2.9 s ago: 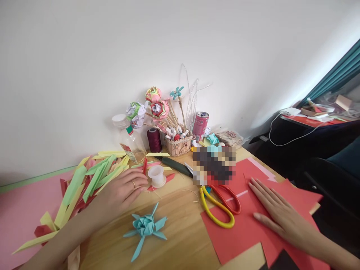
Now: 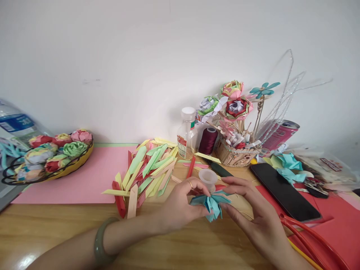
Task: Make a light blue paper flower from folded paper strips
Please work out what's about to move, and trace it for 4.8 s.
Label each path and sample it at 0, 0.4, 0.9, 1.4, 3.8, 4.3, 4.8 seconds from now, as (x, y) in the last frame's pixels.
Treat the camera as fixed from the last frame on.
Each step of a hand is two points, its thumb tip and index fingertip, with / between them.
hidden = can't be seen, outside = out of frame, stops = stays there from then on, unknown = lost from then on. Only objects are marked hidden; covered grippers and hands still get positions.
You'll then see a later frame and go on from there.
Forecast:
light blue folded paper flower: (212, 204) (216, 222) (213, 240) (209, 247) (207, 223) (203, 212) (205, 215)
left hand: (215, 213)/(209, 199) (217, 227)/(216, 210) (210, 246)/(214, 249) (207, 246)/(213, 246) (207, 209)/(203, 208) (201, 201)/(200, 197) (203, 205)/(204, 203)
right hand: (223, 203)/(221, 191) (228, 215)/(226, 217) (227, 254)/(217, 253) (221, 254)/(214, 251) unknown

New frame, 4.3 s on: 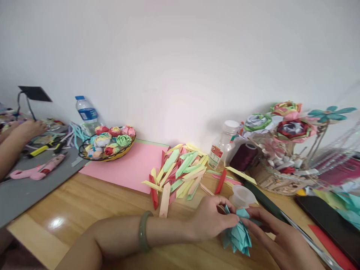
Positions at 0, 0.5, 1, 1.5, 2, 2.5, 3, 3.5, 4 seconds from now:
light blue folded paper flower: (237, 232) (239, 236) (239, 237) (242, 240) (245, 236) (245, 237) (242, 230) (249, 224) (249, 222)
left hand: (238, 219)/(236, 215) (241, 225)/(240, 223) (241, 223)/(240, 222) (243, 222)/(237, 223) (252, 226)/(237, 214) (252, 229)/(240, 223) (248, 217)/(239, 219) (245, 219)/(242, 219) (242, 220)/(239, 220)
right hand: (243, 223)/(237, 214) (244, 235)/(235, 225) (244, 232)/(236, 232) (246, 233)/(241, 237) (251, 229)/(250, 227) (254, 229)/(251, 225) (262, 239)/(251, 233) (265, 234)/(262, 235) (264, 235)/(260, 232)

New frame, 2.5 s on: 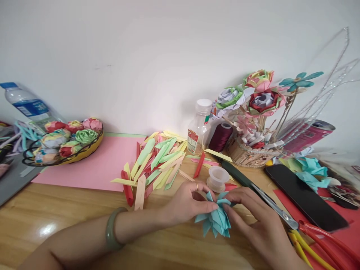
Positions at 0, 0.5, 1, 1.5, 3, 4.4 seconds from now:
light blue folded paper flower: (217, 216) (214, 210) (220, 205) (220, 202) (218, 205) (219, 213)
left hand: (223, 208)/(214, 202) (219, 198)/(213, 200) (216, 200)/(214, 201) (213, 202)/(211, 202) (215, 200)/(210, 198) (222, 207)/(213, 198)
right hand: (225, 207)/(222, 204) (232, 215)/(222, 212) (234, 211)/(231, 212) (233, 212)/(230, 210) (227, 208)/(221, 202) (226, 205)/(222, 193)

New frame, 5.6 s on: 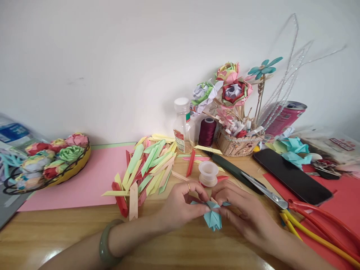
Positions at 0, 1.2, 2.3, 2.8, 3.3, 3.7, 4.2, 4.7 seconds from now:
light blue folded paper flower: (212, 214) (205, 218) (203, 219) (206, 205) (202, 196) (204, 203) (200, 203) (201, 203)
left hand: (214, 211)/(206, 204) (207, 206)/(203, 199) (202, 204)/(201, 205) (206, 193)/(207, 177) (216, 214)/(207, 174) (207, 200)/(203, 195) (205, 197)/(197, 195) (208, 203)/(199, 198)
right hand: (216, 206)/(217, 212) (209, 205)/(206, 205) (211, 205)/(217, 215) (223, 200)/(215, 197) (220, 192)/(225, 211) (211, 196)/(217, 208) (207, 202)/(217, 217) (210, 202)/(218, 215)

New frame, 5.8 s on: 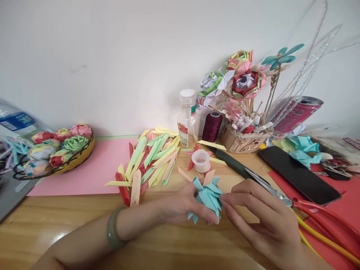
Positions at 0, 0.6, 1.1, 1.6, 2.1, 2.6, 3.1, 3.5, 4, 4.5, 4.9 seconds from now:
light blue folded paper flower: (207, 199) (203, 198) (207, 202) (206, 204) (208, 207) (210, 212) (209, 214) (209, 212) (206, 199) (210, 200) (211, 199)
left hand: (224, 227)/(217, 200) (207, 208)/(218, 195) (206, 175)/(221, 214) (199, 170)/(216, 219) (211, 178)/(227, 204) (215, 184)/(218, 210) (212, 182)/(212, 211) (214, 181)/(209, 206) (205, 171)/(218, 199) (214, 184)/(217, 186) (213, 187)/(214, 188)
right hand: (228, 202)/(223, 204) (219, 209)/(216, 179) (220, 196)/(214, 192) (223, 198)/(216, 192) (229, 207)/(218, 202) (233, 209)/(222, 207) (233, 209)/(223, 211) (227, 212)/(217, 208) (230, 200)/(227, 188) (223, 194)/(216, 182) (222, 193)/(218, 185)

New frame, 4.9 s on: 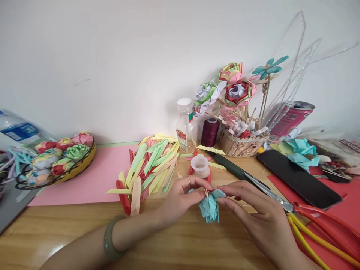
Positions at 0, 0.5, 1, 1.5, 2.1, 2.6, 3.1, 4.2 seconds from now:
light blue folded paper flower: (210, 205) (211, 207) (213, 206) (215, 218) (214, 220) (213, 222) (215, 216) (211, 192)
left hand: (211, 192)/(212, 193) (215, 202)/(218, 193) (211, 200)/(218, 197) (211, 208)/(212, 206) (213, 208)/(209, 202) (212, 208)/(207, 201) (212, 205)/(219, 209) (208, 191)/(207, 197)
right hand: (220, 199)/(216, 190) (222, 199)/(218, 194) (220, 199)/(225, 204) (219, 205)/(221, 211) (213, 202)/(214, 207) (211, 206)/(217, 212) (227, 211)/(218, 217) (219, 193)/(226, 205)

